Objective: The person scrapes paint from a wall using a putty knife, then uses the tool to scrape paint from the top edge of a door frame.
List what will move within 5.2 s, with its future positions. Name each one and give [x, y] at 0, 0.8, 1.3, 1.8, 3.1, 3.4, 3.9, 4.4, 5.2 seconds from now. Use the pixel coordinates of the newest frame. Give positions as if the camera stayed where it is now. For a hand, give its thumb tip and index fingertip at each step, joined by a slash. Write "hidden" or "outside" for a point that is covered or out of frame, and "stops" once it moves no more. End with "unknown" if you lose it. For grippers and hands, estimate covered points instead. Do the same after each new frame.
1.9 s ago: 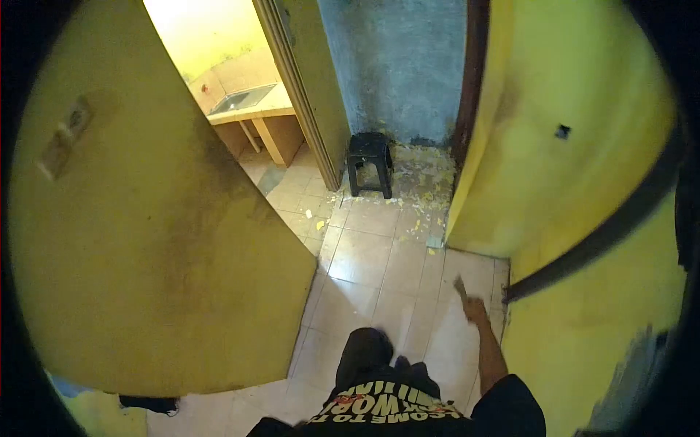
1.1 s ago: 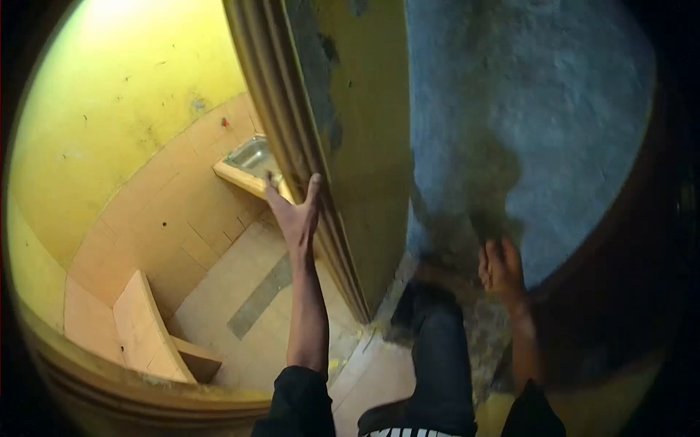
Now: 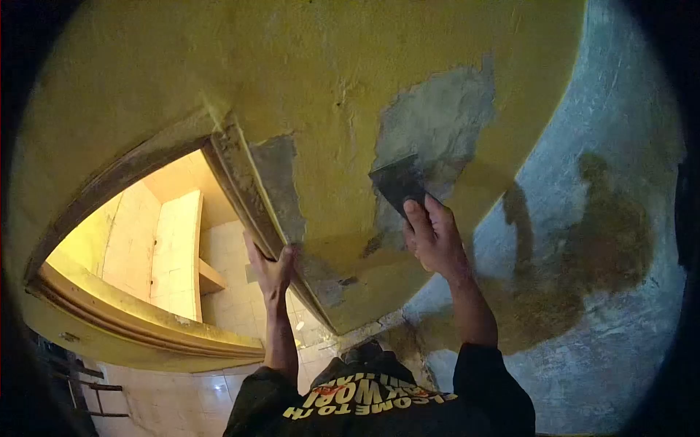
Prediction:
metal putty knife with wooden handle: [407, 198] [403, 199] [403, 210] [405, 214] [399, 213] [418, 205] [415, 198] [392, 199] [415, 200]
left hand: [291, 246]/[253, 226] [284, 248]/[257, 229] [282, 247]/[260, 224] [281, 247]/[258, 227] [276, 247]/[259, 227] stops
right hand: [411, 206]/[410, 221] [406, 206]/[404, 217] [403, 217]/[408, 229] [403, 219]/[405, 228] [381, 219]/[411, 220] [401, 209]/[430, 212] [397, 206]/[425, 202] [385, 209]/[417, 205] [402, 204]/[428, 214]

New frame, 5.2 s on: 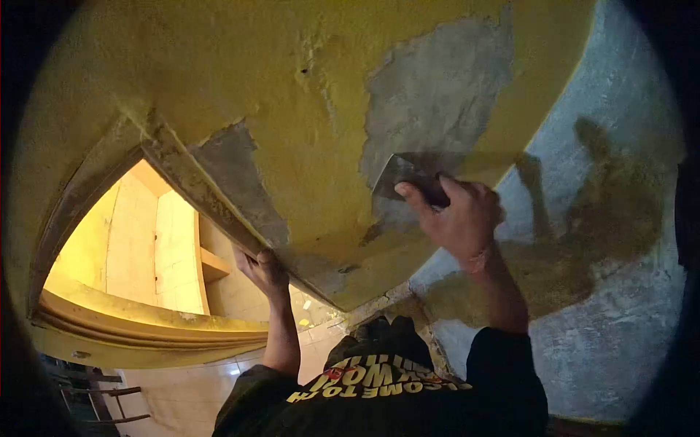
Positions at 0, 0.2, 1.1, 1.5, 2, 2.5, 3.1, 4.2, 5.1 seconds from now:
metal putty knife with wooden handle: [422, 185] [410, 180] [493, 152] [464, 91] [460, 81] [453, 61] [446, 82] [459, 100] [438, 115]
right hand: [407, 190]/[438, 200] [402, 185]/[419, 192] [468, 173]/[474, 145] [461, 138]/[467, 74] [462, 127]/[466, 69] [453, 111]/[461, 49] [451, 122]/[456, 65] [446, 120]/[457, 53] [440, 146]/[437, 86]

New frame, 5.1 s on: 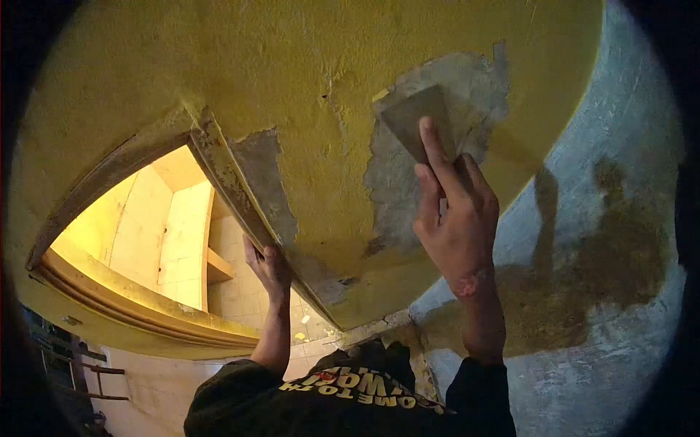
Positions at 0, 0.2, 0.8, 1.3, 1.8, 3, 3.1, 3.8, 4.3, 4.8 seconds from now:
metal putty knife with wooden handle: [428, 140] [421, 137] [418, 130] [405, 156] [293, 228] [259, 206] [248, 175] [257, 211] [257, 207] [252, 195]
left hand: [267, 247]/[263, 227] [267, 247]/[264, 228] [269, 248]/[265, 232] [268, 249]/[260, 230] [267, 249]/[255, 221] [268, 241]/[261, 226] [263, 245]/[258, 228] [238, 181]/[254, 219] [245, 174]/[271, 193] [239, 167]/[268, 188]
right hand: [429, 167]/[427, 116] [427, 170]/[423, 120] [416, 159]/[410, 108] [385, 190]/[397, 134] [272, 248]/[281, 224] [252, 193]/[245, 225] [248, 193]/[242, 224] [265, 227]/[253, 251] [270, 230]/[260, 269] [264, 228]/[254, 268]

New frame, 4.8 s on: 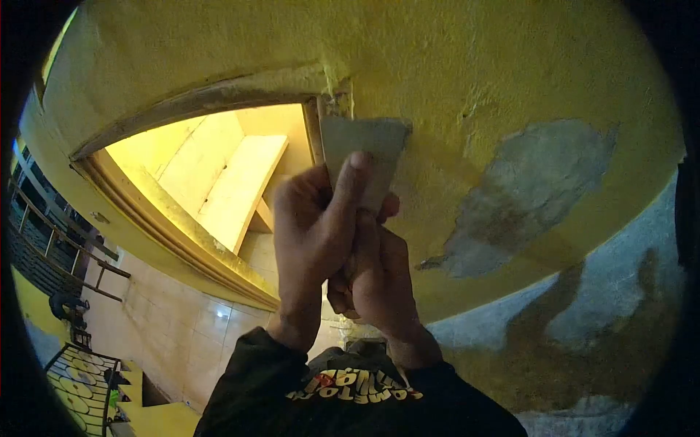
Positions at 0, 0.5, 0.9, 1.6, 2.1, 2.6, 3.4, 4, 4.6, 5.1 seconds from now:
metal putty knife with wooden handle: [360, 182] [360, 180] [357, 181] [353, 193] [360, 186] [426, 266] [375, 315] [386, 323] [349, 318] [328, 315]
left hand: [363, 153]/[378, 181] [357, 152]/[372, 179] [357, 145]/[372, 184] [351, 156]/[363, 188] [350, 159]/[386, 178] [270, 283]/[259, 304] [301, 317]/[293, 312] [313, 317]/[321, 306] [340, 318]/[366, 323] [319, 308]/[337, 315]
right hand: [360, 218]/[332, 251] [344, 226]/[331, 241] [348, 228]/[328, 245] [360, 218]/[328, 254] [370, 212]/[339, 259] [432, 284]/[405, 308] [380, 330]/[364, 335] [393, 340]/[372, 344] [377, 346]/[369, 349] [411, 369]/[422, 341]

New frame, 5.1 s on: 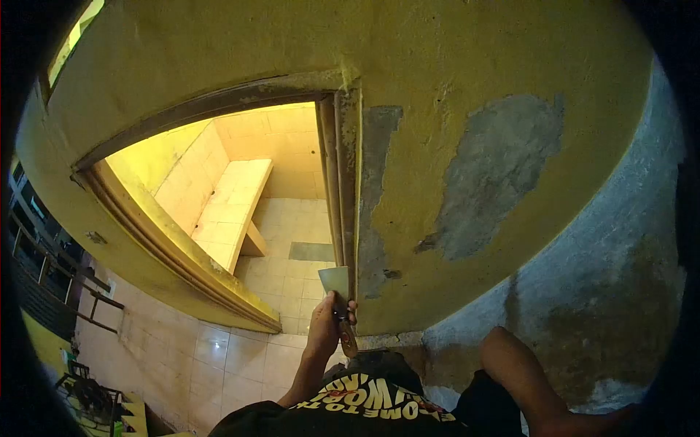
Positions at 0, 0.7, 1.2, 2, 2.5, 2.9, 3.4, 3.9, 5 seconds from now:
metal putty knife with wooden handle: [339, 299] [342, 303] [354, 299] [373, 199] [367, 171] [369, 163] [369, 159] [366, 161] [369, 155]
left hand: [330, 292]/[347, 299] [335, 295]/[351, 304] [346, 292]/[362, 302] [363, 191]/[379, 210] [363, 143]/[359, 157] [361, 129]/[356, 159] [360, 128]/[358, 154] [360, 130]/[349, 167] [359, 119]/[346, 159]
right hand: [430, 311]/[433, 290] [432, 313]/[440, 284] [430, 309]/[442, 274] [388, 240]/[388, 217] [375, 181]/[359, 204] [373, 172]/[354, 199] [373, 173]/[359, 198] [369, 177]/[351, 197] [370, 169]/[353, 188]

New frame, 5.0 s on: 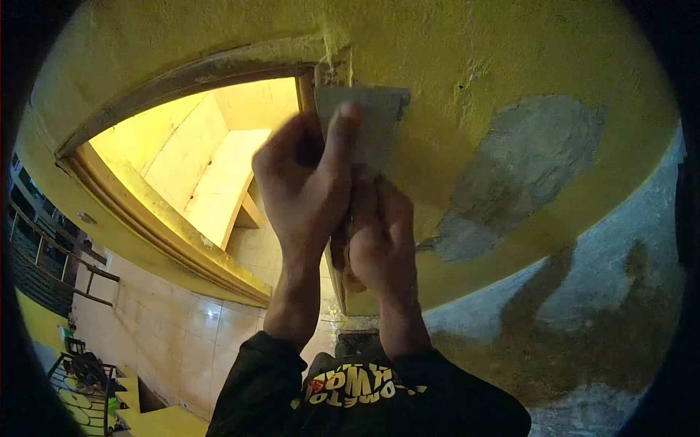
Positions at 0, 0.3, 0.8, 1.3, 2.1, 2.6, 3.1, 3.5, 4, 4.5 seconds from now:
metal putty knife with wooden handle: [360, 156] [358, 151] [355, 165] [357, 160] [358, 158] [357, 156] [353, 164] [340, 155] [336, 170] [338, 165]
left hand: [348, 106]/[327, 159] [348, 104]/[335, 155] [346, 106]/[338, 150] [352, 111]/[344, 145] [353, 104]/[343, 149] [350, 106]/[343, 160] [343, 118]/[345, 160] [332, 108]/[333, 151] [324, 118]/[325, 159] unknown
right hand: [359, 175]/[336, 196] [366, 171]/[341, 190] [362, 216]/[341, 206] [362, 214]/[339, 204] [359, 218]/[334, 213] [358, 219]/[335, 217] [357, 223]/[339, 218] [344, 220]/[325, 220] [342, 224]/[322, 230] [345, 209]/[322, 220]

